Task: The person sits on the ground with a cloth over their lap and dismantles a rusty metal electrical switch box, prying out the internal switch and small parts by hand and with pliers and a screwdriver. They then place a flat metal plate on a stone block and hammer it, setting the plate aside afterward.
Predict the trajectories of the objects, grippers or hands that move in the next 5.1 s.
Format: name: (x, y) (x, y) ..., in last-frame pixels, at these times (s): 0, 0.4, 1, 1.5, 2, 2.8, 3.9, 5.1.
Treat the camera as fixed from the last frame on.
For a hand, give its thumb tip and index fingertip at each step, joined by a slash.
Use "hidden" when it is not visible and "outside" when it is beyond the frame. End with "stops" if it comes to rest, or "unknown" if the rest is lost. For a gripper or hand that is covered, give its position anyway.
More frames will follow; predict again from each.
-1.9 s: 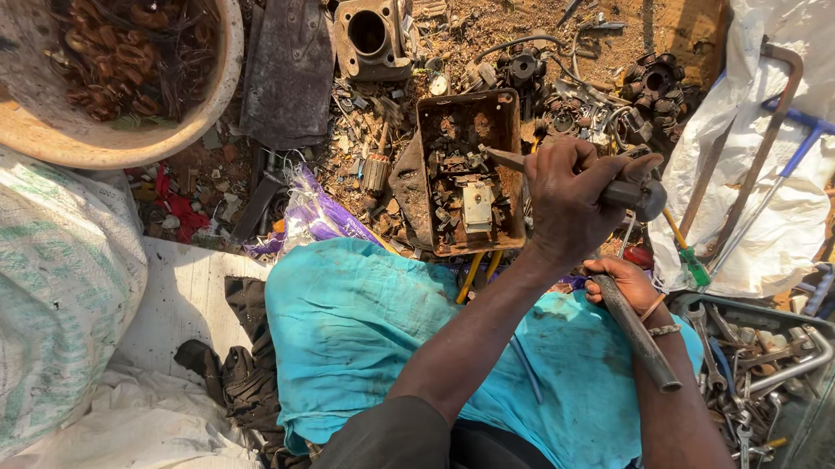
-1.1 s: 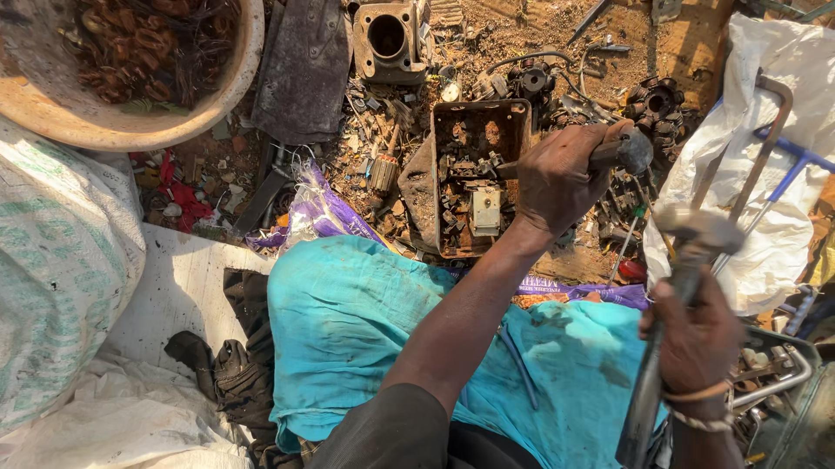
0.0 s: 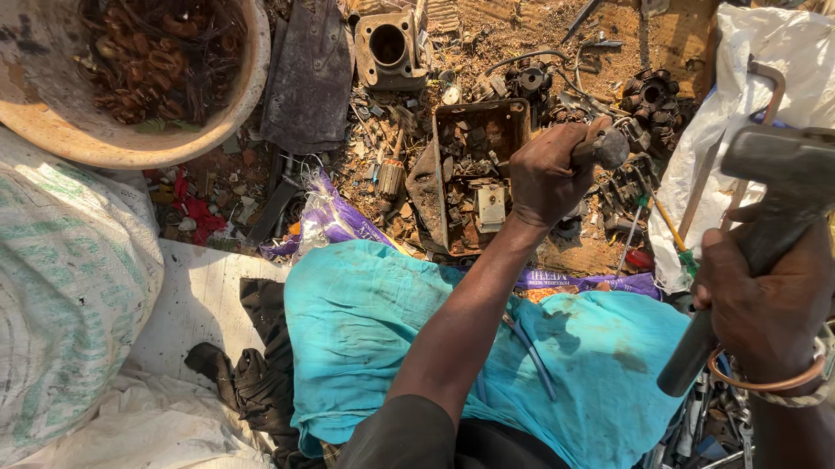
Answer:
steel chisel: (568, 156) (444, 126) (407, 159) (407, 159) (385, 153) (362, 126) (386, 163) (386, 163)
steel-handled hammer: (757, 248) (623, 272) (608, 259) (606, 260) (602, 259) stops
left hand: (596, 139)/(595, 129) (459, 90)/(467, 101) (526, 151)/(516, 137) (534, 148)/(534, 138) (387, 155)/(371, 161) (367, 140)/(351, 109) (462, 134)/(457, 148) (488, 161)/(492, 152)
right hand: (704, 232)/(729, 224) (603, 250)/(608, 243) (596, 235)/(600, 229) (596, 237)/(600, 230) (594, 235)/(597, 231) stops

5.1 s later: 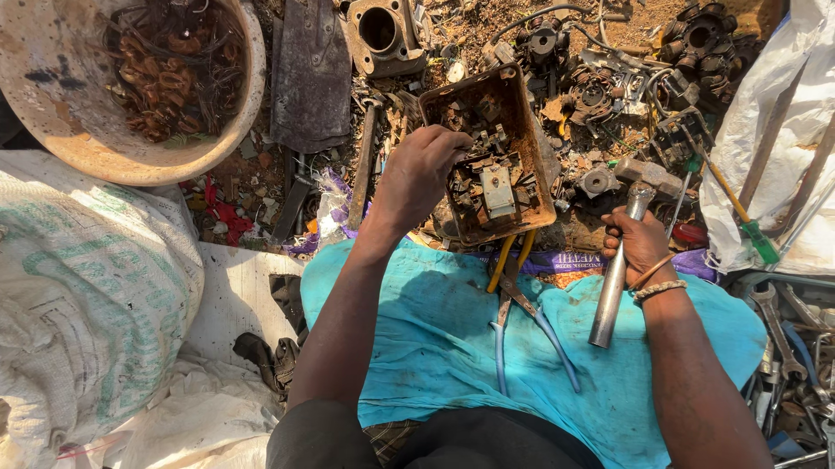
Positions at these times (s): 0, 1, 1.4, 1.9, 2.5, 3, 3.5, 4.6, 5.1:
steel chisel: (363, 163) (365, 147) (345, 130) (593, 189) (570, 180) (571, 183) (571, 182) (565, 216) (339, 156)
steel-handled hammer: (625, 241) (625, 239) (626, 239) (618, 242) (618, 239) (758, 389) hidden (717, 307) (626, 237)
left hand: (464, 154)/(467, 143) (376, 146)/(358, 147) (362, 129)/(339, 120) (615, 200)/(636, 182) (579, 196)/(571, 168) (553, 195)/(551, 172) (553, 200)/(549, 179) (547, 229)/(541, 215) (337, 127)/(320, 122)
right hand: (613, 215)/(618, 211) (610, 213)/(614, 209) (611, 213)/(615, 208) (602, 194)/(601, 192) (614, 196)/(607, 206) (797, 370)/(797, 359) unknown

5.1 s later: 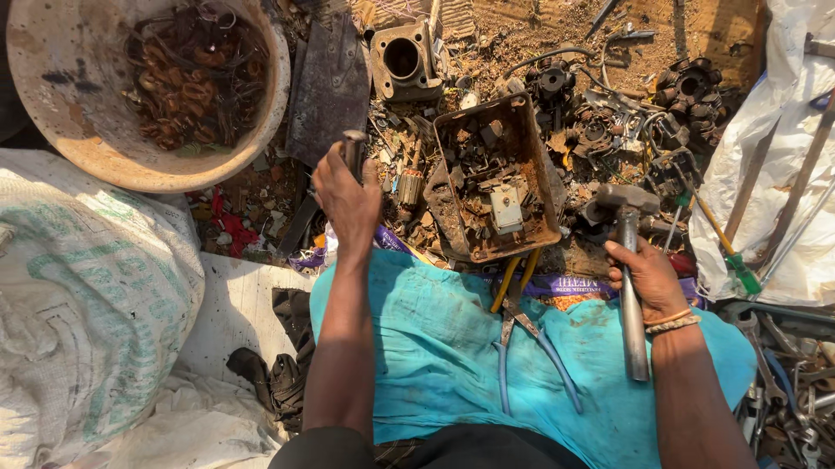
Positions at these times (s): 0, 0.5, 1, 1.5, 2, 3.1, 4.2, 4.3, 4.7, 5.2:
rusty metal switch box: (497, 177) (506, 180) (504, 178) (489, 175) (480, 176) (491, 182) stops
steel chisel: (352, 176) (364, 192) stops
steel-handled hammer: (629, 267) (599, 253) stops
yellow-handled pliers: (517, 274) (517, 274) (517, 274) (517, 274) (517, 274) (511, 283) (653, 314) (633, 329) (594, 330) (573, 328)
blue-handled pliers: (524, 341) (524, 341) (524, 341) (524, 341) (524, 341) (500, 361) (523, 335) stops
small metal switch contact: hidden hidden (458, 131) (409, 162) (391, 148) (413, 240) (577, 444) (601, 425) (654, 382) (637, 375)
left hand: (369, 150)/(352, 145) (486, 156)/(481, 161) (464, 147)/(463, 125) (400, 161)/(415, 147) (385, 158)/(391, 137) (411, 253)/(412, 244) (575, 458)/(580, 430) (595, 437)/(598, 410) (656, 425)/(654, 394) (641, 415)/(649, 398)
right hand: (613, 245)/(613, 246) (613, 249)/(625, 236) (622, 222)/(632, 214) (514, 152)/(497, 155) (494, 146)/(499, 139) (504, 302)/(527, 304) (665, 406)/(666, 364) (643, 424)/(646, 383) (629, 434)/(629, 391) (613, 413)/(626, 378)

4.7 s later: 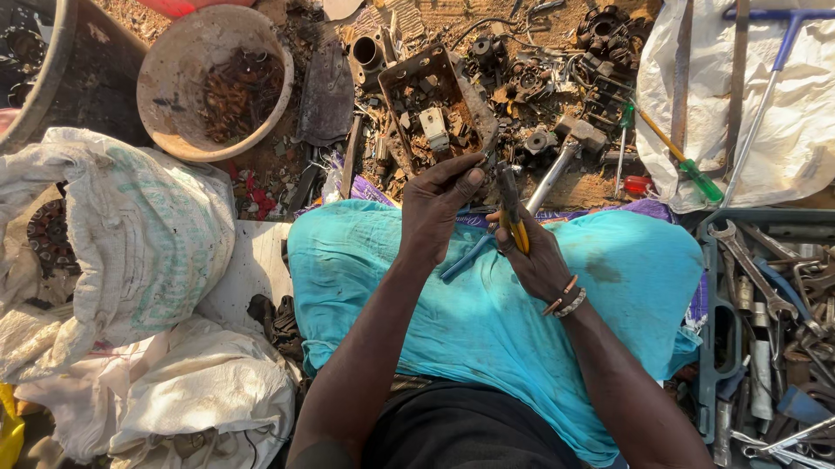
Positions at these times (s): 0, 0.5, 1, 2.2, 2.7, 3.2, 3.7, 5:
yellow-handled pliers: (510, 202) (496, 207) (486, 213) (510, 154) (509, 171) (498, 167) (500, 164) (503, 174)
small metal switch contact: (487, 158) (478, 161) (465, 156) (489, 103) (489, 125) (474, 113) (474, 113) (481, 123)
left hand: (477, 178)/(478, 159) (472, 181)/(470, 158) (461, 168)/(460, 157) (493, 105)/(490, 95) (487, 128)/(491, 125) (471, 122)/(471, 110) (474, 122)/(474, 113) (485, 118)/(499, 104)
right hand: (495, 233)/(497, 200) (490, 229)/(494, 190) (486, 229)/(477, 206) (510, 173)/(517, 135) (506, 181)/(496, 175) (499, 182)/(500, 158) (506, 186)/(500, 139) (495, 179)/(497, 160)

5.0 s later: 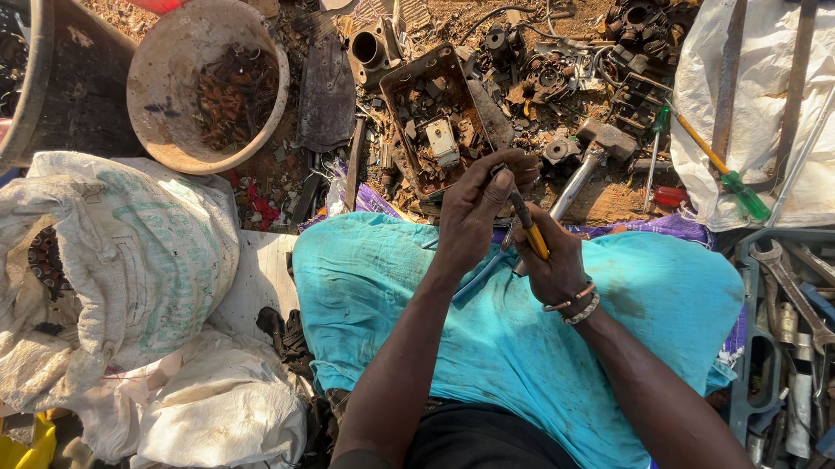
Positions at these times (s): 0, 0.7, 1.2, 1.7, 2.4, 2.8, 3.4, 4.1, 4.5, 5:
yellow-handled pliers: (524, 218) (509, 220) (572, 182) (580, 184) (562, 177) (508, 156) (481, 192) stops
small metal switch contact: (500, 171) (482, 164) (420, 181) hidden hidden hidden hidden hidden hidden hidden
left hand: (505, 176)/(522, 155) (483, 175)/(488, 156) (425, 183)/(427, 166) (190, 130)/(150, 124) (384, 71)/(378, 63) (386, 65)/(381, 61) (335, 41)/(336, 37) (323, 39)/(325, 36) stops
right hand: (516, 229)/(518, 205) (505, 235)/(495, 228) (559, 180)/(549, 164) (567, 179)/(555, 168) (526, 163)/(528, 162) (474, 140)/(488, 113) (388, 52)/(398, 37) (386, 70)/(397, 69) (389, 64)/(399, 60) (386, 58)/(383, 53)

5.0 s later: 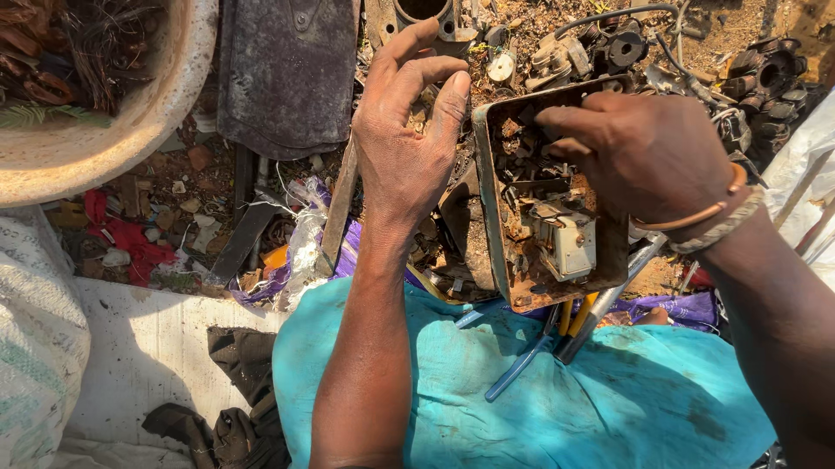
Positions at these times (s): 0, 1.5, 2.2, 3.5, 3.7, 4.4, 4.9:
bunch of small metal bits: (417, 124) (404, 111) (407, 115) (400, 124) (403, 125) hidden hidden
small rusty terminal piece: hidden hidden hidden (541, 282) (596, 274) (607, 262) (621, 241)
left hand: (460, 82)/(459, 66) (448, 78)/(445, 64) (450, 81)/(447, 71) (444, 85)/(440, 72) (444, 86)/(440, 73) (611, 265)/(614, 246) (628, 222)/(617, 218)
right hand: (558, 146)/(543, 126) (561, 148)/(569, 136) (579, 184)/(579, 170) (560, 293)/(563, 281) (602, 292)/(587, 291) (652, 252)/(600, 244) (654, 234)/(611, 238)

